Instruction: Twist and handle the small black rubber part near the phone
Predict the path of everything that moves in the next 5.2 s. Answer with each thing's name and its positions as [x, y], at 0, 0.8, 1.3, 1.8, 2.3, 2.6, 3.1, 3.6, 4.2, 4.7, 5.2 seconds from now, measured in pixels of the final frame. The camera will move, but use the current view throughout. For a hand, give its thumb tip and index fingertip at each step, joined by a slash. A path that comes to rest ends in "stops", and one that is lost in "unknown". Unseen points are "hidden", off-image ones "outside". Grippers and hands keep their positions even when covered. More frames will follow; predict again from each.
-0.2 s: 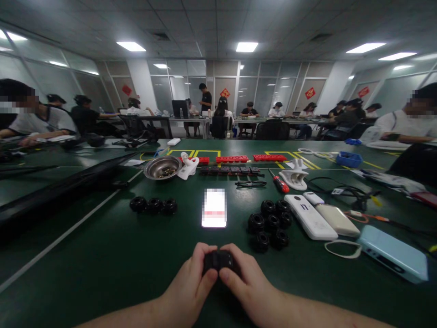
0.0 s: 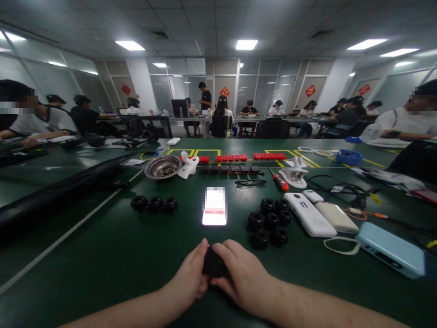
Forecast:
left hand: [204, 237]/[212, 256] [210, 243]/[218, 253] [208, 240]/[214, 245] [211, 242]/[216, 247] [209, 240]/[216, 245] [210, 240]/[217, 245] [206, 238]/[217, 247] [207, 239]/[216, 247] [211, 239]/[217, 249] [209, 239]/[215, 245] [215, 247]/[217, 247]
right hand: [214, 280]/[210, 251] [216, 282]/[211, 247] [219, 275]/[215, 245] [221, 274]/[217, 239] [220, 271]/[216, 244] [220, 266]/[214, 249] [218, 273]/[214, 249] [218, 277]/[215, 246] [222, 268]/[212, 259] [218, 274]/[219, 249] [216, 275]/[217, 253]

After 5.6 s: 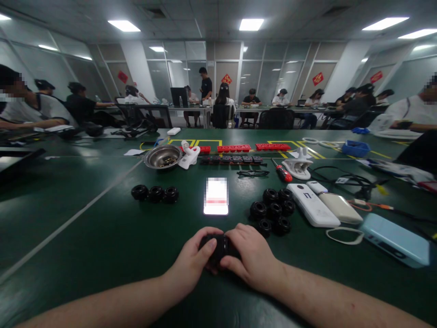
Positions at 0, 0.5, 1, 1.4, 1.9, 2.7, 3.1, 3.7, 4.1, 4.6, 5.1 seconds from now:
right hand: [217, 260]/[223, 242] [218, 260]/[221, 239] [221, 256]/[222, 240] [220, 261]/[224, 246] [219, 266]/[220, 235] [219, 267]/[223, 243] [218, 265]/[222, 239] [222, 265]/[217, 242] [221, 267]/[216, 245] [220, 269]/[218, 244] [221, 266]/[215, 238]

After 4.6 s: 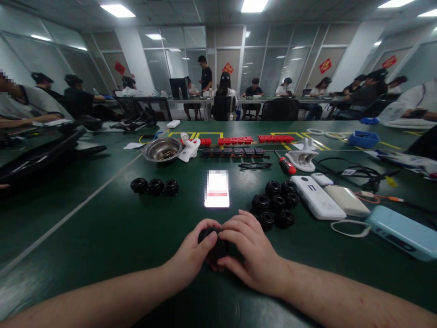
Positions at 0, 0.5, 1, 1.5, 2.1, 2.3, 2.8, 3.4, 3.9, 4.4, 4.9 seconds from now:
left hand: [219, 232]/[219, 229] [219, 236]/[219, 227] [219, 232]/[221, 226] [218, 231]/[213, 217] [218, 228]/[216, 221] [220, 237]/[215, 218] [220, 237]/[216, 219] [221, 240]/[218, 219] [222, 244]/[217, 219] [218, 236]/[216, 218] [220, 235]/[216, 217]
right hand: [220, 262]/[219, 237] [222, 260]/[215, 231] [219, 260]/[214, 234] [222, 249]/[216, 225] [223, 252]/[216, 230] [217, 260]/[218, 227] [217, 262]/[218, 226] [218, 259]/[217, 230] [218, 260]/[217, 230] [218, 263]/[217, 235] [218, 260]/[215, 230]

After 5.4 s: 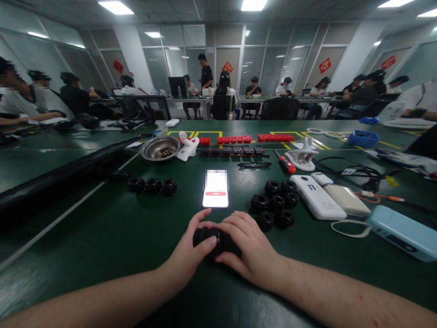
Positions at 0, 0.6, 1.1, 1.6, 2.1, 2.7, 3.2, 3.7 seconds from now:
left hand: [216, 233]/[210, 213] [215, 232]/[214, 216] [217, 236]/[215, 216] [220, 237]/[214, 215] [221, 238]/[217, 218] [221, 240]/[218, 221] [222, 245]/[218, 219] [218, 235]/[215, 219]
right hand: [216, 256]/[214, 229] [217, 263]/[211, 233] [218, 262]/[212, 231] [220, 255]/[211, 228] [217, 262]/[211, 230] stops

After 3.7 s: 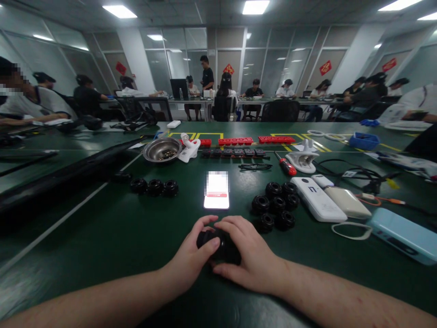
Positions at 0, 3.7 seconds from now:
black round ribbed rubber part: [212, 244] [213, 230]
right hand: [217, 266]/[214, 229] [220, 239]/[216, 223]

